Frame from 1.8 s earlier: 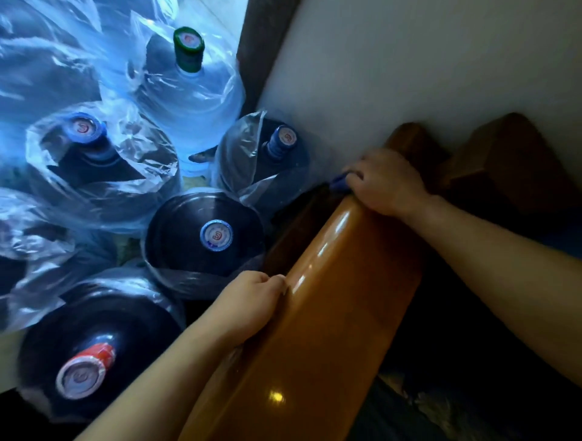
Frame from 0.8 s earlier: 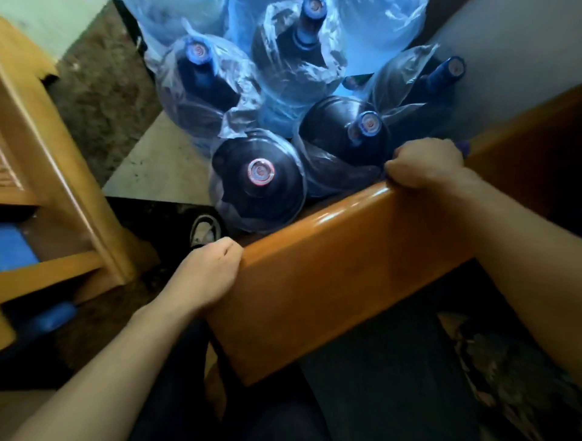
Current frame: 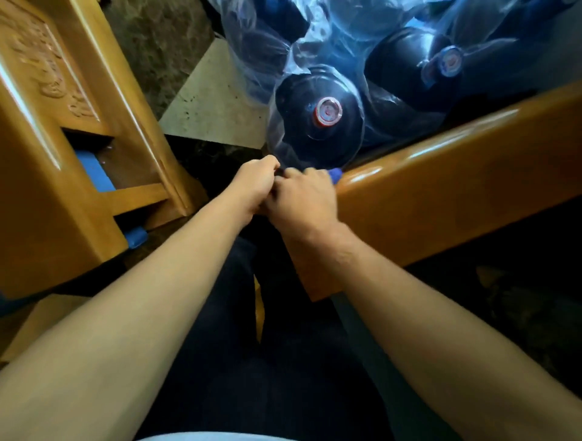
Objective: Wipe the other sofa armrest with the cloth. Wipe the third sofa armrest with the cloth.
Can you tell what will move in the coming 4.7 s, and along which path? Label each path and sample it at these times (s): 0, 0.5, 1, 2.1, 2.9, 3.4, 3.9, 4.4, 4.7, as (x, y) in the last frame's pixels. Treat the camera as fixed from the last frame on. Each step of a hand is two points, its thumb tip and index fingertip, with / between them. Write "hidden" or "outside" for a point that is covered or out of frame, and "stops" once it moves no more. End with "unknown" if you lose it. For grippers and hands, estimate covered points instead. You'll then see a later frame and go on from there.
blue cloth: (334, 175) (439, 196) (332, 318) outside outside outside outside outside outside
left hand: (275, 166)/(283, 176) (318, 192)/(310, 188) (333, 297)/(311, 321) outside outside outside outside outside outside
right hand: (268, 193)/(276, 192) (396, 205)/(426, 196) (323, 339)/(336, 321) outside outside outside outside outside outside

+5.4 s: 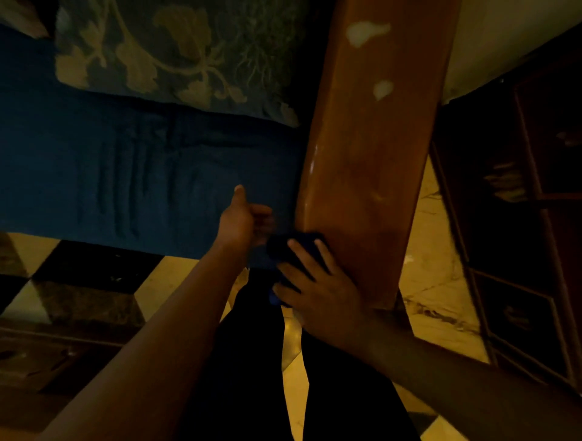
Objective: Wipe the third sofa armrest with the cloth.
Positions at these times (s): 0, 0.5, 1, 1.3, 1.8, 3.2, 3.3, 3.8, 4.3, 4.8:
blue cloth: (293, 257) (307, 94) (394, 22) (350, 104) outside outside outside outside (436, 83) (395, 224)
left hand: (240, 187)/(273, 213) (225, 159)/(257, 184) (292, 85)/(315, 116) (282, 50)/(309, 72) outside/(333, 1) outside outside (327, 2)/(333, 35) (289, 131)/(306, 161) (263, 216)/(284, 240)
right hand: (295, 305)/(282, 288) (300, 121)/(317, 103) (372, 40)/outside (345, 129)/(330, 102) (369, 12)/outside outside outside outside (420, 36)/(417, 58) (375, 235)/(397, 220)

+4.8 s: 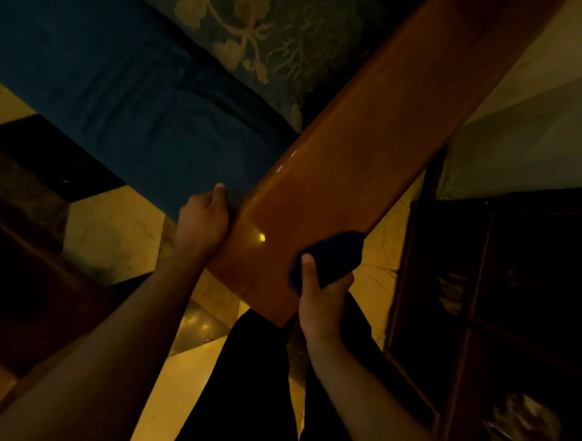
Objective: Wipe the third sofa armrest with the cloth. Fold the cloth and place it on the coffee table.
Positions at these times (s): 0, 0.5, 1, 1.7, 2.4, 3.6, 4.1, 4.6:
blue cloth: (329, 257) (398, 47) (237, 232) (320, 228) (338, 208) outside outside outside
left hand: (218, 181)/(225, 215) (203, 192)/(218, 225) (162, 230)/(188, 248) (224, 236)/(221, 238) (308, 214)/(303, 227) outside outside outside
right hand: (304, 254)/(335, 257) (375, 39)/(408, 28) (237, 237)/(246, 218) (345, 242)/(311, 209) (349, 251)/(315, 219) outside outside outside

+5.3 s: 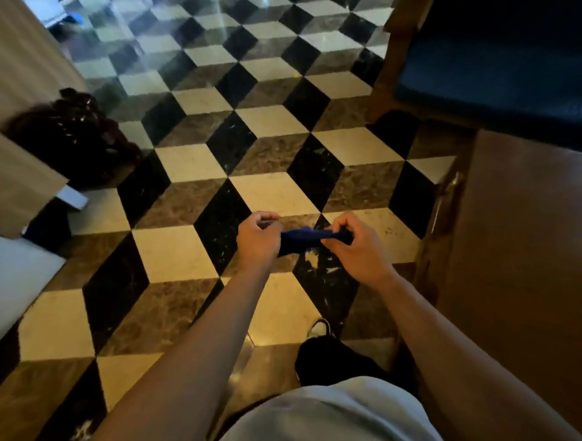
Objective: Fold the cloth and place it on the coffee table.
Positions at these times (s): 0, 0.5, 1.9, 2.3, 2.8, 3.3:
blue cloth: (307, 239) (371, 116) (554, 111) (494, 146) (487, 161) (495, 146)
left hand: (280, 217)/(285, 214) (369, 113)/(359, 125) (544, 83)/(548, 85) (486, 124)/(488, 129) (488, 138)/(485, 133) (487, 134)/(490, 137)
right hand: (325, 232)/(333, 227) (386, 77)/(393, 57) (561, 143)/(565, 140) (482, 167)/(486, 164) (482, 173)/(475, 189) (487, 137)/(495, 145)

